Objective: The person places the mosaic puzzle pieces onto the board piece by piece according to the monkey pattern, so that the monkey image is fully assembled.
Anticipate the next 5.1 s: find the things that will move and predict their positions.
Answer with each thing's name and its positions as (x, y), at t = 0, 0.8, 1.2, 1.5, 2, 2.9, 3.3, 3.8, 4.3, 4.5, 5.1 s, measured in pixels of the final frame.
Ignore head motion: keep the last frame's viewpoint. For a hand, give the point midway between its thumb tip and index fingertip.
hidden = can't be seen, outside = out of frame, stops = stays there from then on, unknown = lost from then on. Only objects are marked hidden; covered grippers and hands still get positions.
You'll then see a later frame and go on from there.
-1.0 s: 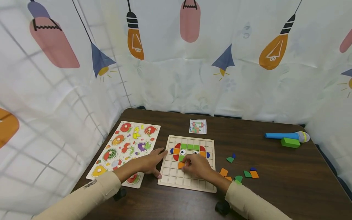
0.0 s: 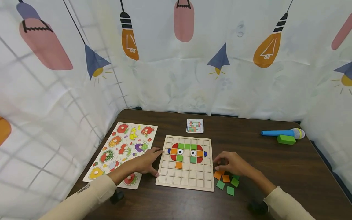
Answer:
orange square tile: (222, 171) (221, 169) (222, 168) (220, 166) (216, 164) (208, 164) (202, 164) (191, 166) (185, 166) stops
right hand: (210, 167) (215, 172) (216, 170) (213, 167) (208, 166) (200, 167) (194, 169) (184, 169) (180, 169) stops

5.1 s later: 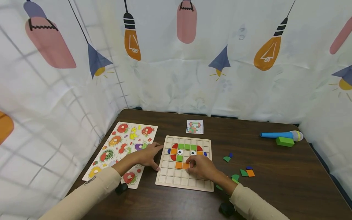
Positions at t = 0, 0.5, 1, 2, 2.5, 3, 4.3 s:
right hand: (181, 169) (181, 169) (182, 169) (197, 163) (206, 163) (218, 165) (217, 174)

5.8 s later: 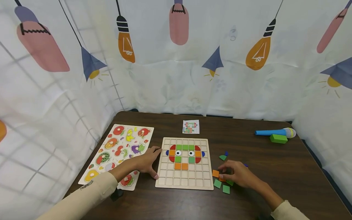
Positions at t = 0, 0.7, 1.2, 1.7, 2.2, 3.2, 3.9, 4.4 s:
orange square tile: (216, 174) (215, 173) (216, 173) (205, 170) (185, 173) stops
right hand: (214, 175) (210, 175) (209, 175) (196, 174) (180, 177) stops

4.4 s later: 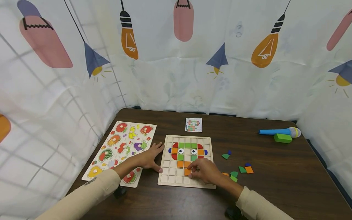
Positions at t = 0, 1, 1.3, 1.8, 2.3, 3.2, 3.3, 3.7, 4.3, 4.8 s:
orange square tile: (249, 169) (249, 170) (249, 170) (250, 171) (237, 169) (188, 178) stops
right hand: (183, 175) (228, 170) (243, 172) (243, 174) (227, 171) (182, 182) (182, 183) (181, 183) (213, 175) (224, 190)

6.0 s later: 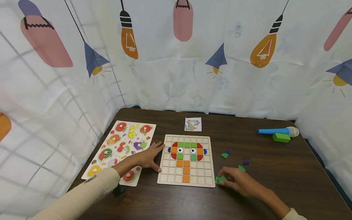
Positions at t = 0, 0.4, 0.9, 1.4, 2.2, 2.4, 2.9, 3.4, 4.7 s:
green square tile: (222, 179) (194, 170) (181, 170) stops
green square tile: (218, 182) (218, 182) (218, 182) (218, 182) (218, 182) (218, 182) (219, 180) (219, 180) (179, 177)
right hand: (214, 183) (187, 174) (175, 174) (174, 174) (190, 170) (205, 172) (213, 184) (213, 182) (174, 180)

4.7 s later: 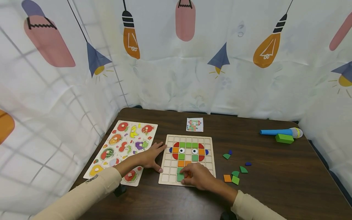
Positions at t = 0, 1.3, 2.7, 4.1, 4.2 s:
green quarter-circle tile: (244, 170) hidden (233, 164) (198, 172) (197, 172)
right hand: (175, 180) (214, 172) (224, 167) (192, 174) (192, 174)

